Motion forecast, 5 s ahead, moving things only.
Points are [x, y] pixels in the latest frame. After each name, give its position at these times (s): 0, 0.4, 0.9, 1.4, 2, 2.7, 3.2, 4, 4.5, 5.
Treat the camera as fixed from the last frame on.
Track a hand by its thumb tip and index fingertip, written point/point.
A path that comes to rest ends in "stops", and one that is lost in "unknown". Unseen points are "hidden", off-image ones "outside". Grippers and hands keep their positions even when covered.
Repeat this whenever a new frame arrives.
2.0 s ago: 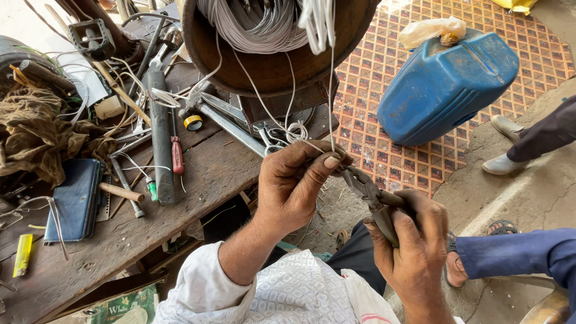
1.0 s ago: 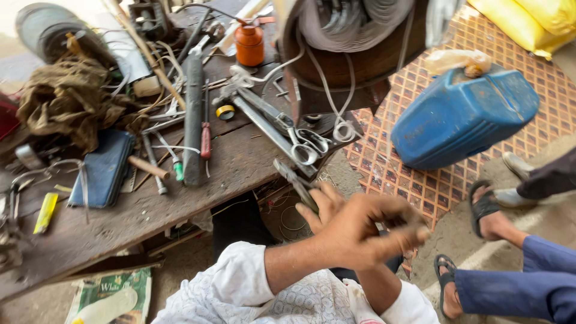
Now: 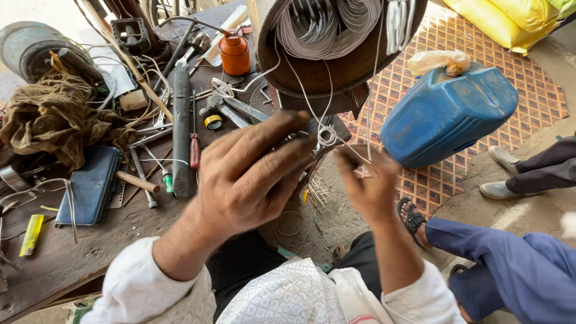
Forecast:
black electrical tape roll: hidden hidden hidden hidden hidden hidden hidden [326, 166] [326, 177] [357, 168]
white wire with bundled end: [375, 67] [375, 64] [387, 67] [389, 71] [405, 67] [387, 58] [397, 74] stops
thin white motor lead wire: [306, 99] [296, 91] [280, 77] [276, 87] [279, 90] [278, 98] [290, 120] stops
left hand: [310, 162]/[312, 137] [323, 150]/[343, 123] [340, 173]/[327, 132] [372, 183]/[350, 151] [344, 168]/[356, 142] [331, 175]/[336, 138] [254, 171]/[242, 154] [312, 178]/[310, 154] [309, 192]/[307, 167] [326, 199]/[325, 183]
right hand: [336, 156]/[338, 151] [371, 150]/[362, 135] [366, 166]/[375, 144] [379, 165]/[375, 140] [374, 155]/[385, 137] [380, 149]/[399, 132] [301, 126]/[307, 118] [321, 183]/[330, 171] [321, 197]/[330, 184] [360, 189]/[357, 175]

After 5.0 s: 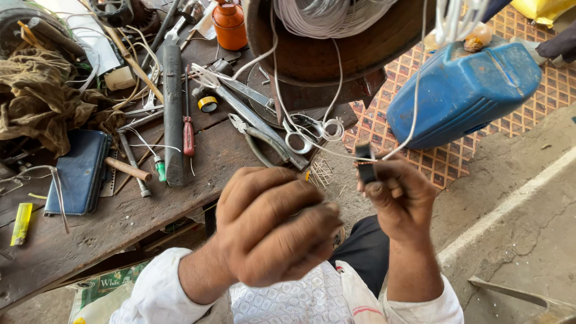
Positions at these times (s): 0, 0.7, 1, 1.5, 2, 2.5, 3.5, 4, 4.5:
black electrical tape roll: [365, 164] [353, 159] [351, 144] [483, 139] [500, 81] [364, 137] [344, 130] [345, 135] [353, 134]
white wire with bundled end: [421, 61] [402, 52] [397, 45] [390, 56] [430, 19] [417, 34] [417, 41] [411, 46] [411, 50]
thin white motor lead wire: [286, 115] [271, 94] [266, 91] [257, 86] [259, 72] [263, 86] [268, 85] [268, 75] [266, 93]
left hand: [329, 211]/[329, 196] [341, 183]/[342, 125] [329, 178]/[333, 136] [343, 175]/[322, 156] [342, 155]/[318, 144] [327, 170]/[327, 143] [329, 154]/[330, 123] [327, 151]/[320, 123] [336, 165]/[329, 133]
right hand: [367, 188]/[365, 172] [365, 189]/[348, 168] [359, 174]/[349, 156] [473, 204]/[422, 139] [523, 176]/[485, 78] [370, 172]/[358, 150] [338, 163]/[342, 137] [342, 167]/[348, 145] [330, 167]/[350, 141]

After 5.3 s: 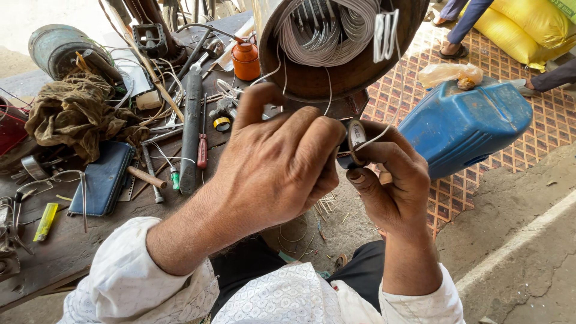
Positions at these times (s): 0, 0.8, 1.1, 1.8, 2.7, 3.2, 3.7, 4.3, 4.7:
black electrical tape roll: [352, 144] [351, 155] [351, 153] [344, 152] [350, 172] [327, 128] [332, 150] [349, 176] [336, 148]
white wire with bundled end: [399, 72] [389, 73] [386, 77] [389, 76] [377, 79] [378, 74] [375, 74] stops
thin white motor lead wire: [284, 88] [275, 102] [277, 92] [274, 102] [267, 108] [277, 101] [264, 97] [268, 103] [276, 102]
left hand: [338, 168]/[328, 140] [334, 172]/[331, 150] [336, 164]/[330, 149] [325, 164]/[332, 130] [321, 163]/[323, 148] [326, 157]/[319, 152] [317, 161]/[311, 137] [306, 160]/[315, 146] [317, 169]/[322, 156]
right hand: [350, 170]/[354, 151] [355, 183]/[351, 161] [350, 183]/[353, 158] [357, 181]/[345, 157] [365, 198]/[359, 175] [346, 129]/[370, 131] [356, 150]/[339, 142] [372, 166]/[343, 154] [376, 157]/[358, 122]

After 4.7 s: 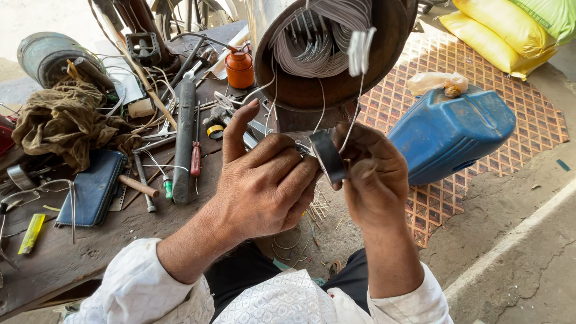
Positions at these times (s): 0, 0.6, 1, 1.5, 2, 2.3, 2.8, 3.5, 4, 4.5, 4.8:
black electrical tape roll: [328, 157] [337, 184] [354, 186] [321, 140] [327, 137] [334, 163] [341, 143] [317, 145] [355, 164] [320, 128] [342, 160]
thin white motor lead wire: [269, 112] [268, 110] [266, 113] [268, 113] [277, 111] [269, 112] [270, 109] [277, 110] [271, 109] [279, 108] [280, 106]
left hand: [309, 178]/[314, 165] [310, 180]/[312, 165] [312, 174]/[318, 162] [313, 178]/[316, 165] [323, 191]/[318, 176] [315, 184]/[311, 174] [315, 187]/[323, 154] [327, 179]/[306, 181] [319, 176]/[301, 178] [325, 188]/[319, 175] [328, 184]/[319, 176]
right hand: [366, 166]/[348, 132] [350, 168]/[319, 151] [362, 165]/[340, 156] [360, 162]/[345, 127] [342, 178]/[319, 146] [328, 185]/[335, 160] [342, 162]/[355, 143] [353, 171]/[328, 137] [371, 181]/[356, 165] [317, 139]/[340, 131] [356, 133]/[346, 119]

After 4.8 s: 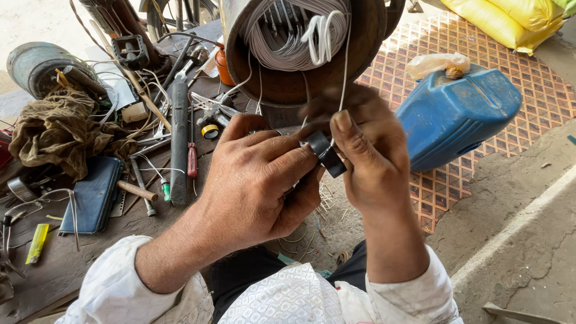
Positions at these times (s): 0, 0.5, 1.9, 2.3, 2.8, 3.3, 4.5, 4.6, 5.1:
black electrical tape roll: [327, 154] [343, 164] [341, 161] [289, 133] [309, 144] [345, 139] [327, 120] [330, 121] [319, 113]
white wire with bundled end: [345, 76] [341, 76] [333, 79] [333, 80] [330, 80] [330, 75] [367, 45] [366, 46] [350, 57]
thin white motor lead wire: [259, 102] [249, 95] [245, 101] [252, 100] [249, 97] [245, 96] [238, 110] [241, 124] [238, 133]
left hand: [315, 180]/[305, 173] [302, 169]/[293, 162] [296, 169]/[289, 158] [300, 173]/[296, 169] [289, 174]/[291, 165] [293, 169]/[290, 165] [291, 177]/[273, 154] [291, 179]/[280, 162] [322, 140]/[319, 109]
right hand: [339, 126]/[330, 110] [344, 137]/[321, 137] [345, 126]/[319, 122] [316, 136]/[306, 112] [305, 172]/[312, 152] [374, 158]/[352, 125] [336, 129]/[335, 113] [341, 128]/[340, 112] [331, 138]/[325, 125]

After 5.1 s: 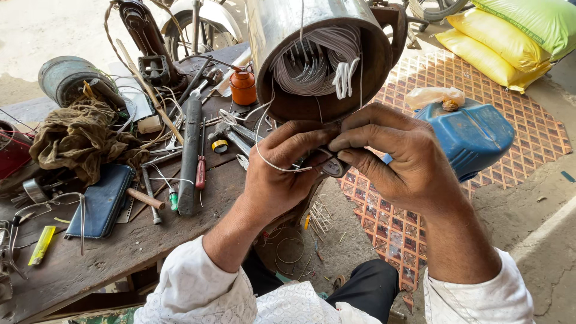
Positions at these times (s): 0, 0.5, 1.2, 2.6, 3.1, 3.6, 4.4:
black electrical tape roll: [331, 135] [337, 185] [318, 171] [318, 169] [309, 147] [321, 178] [307, 153]
white wire with bundled end: [361, 90] [352, 94] [353, 98] [352, 98] [356, 97] [353, 99] [360, 104]
left hand: [332, 160]/[332, 132] [332, 177]/[329, 163] [313, 165]/[325, 172] [316, 169]/[325, 179] [307, 168]/[294, 163] [308, 179]/[317, 154] [303, 176]/[299, 163]
right hand: [341, 157]/[337, 146] [336, 158]/[334, 147] [329, 164]/[336, 139] [336, 163]/[329, 147] [325, 161]/[338, 149] [329, 166]/[323, 154] [321, 169]/[333, 149]

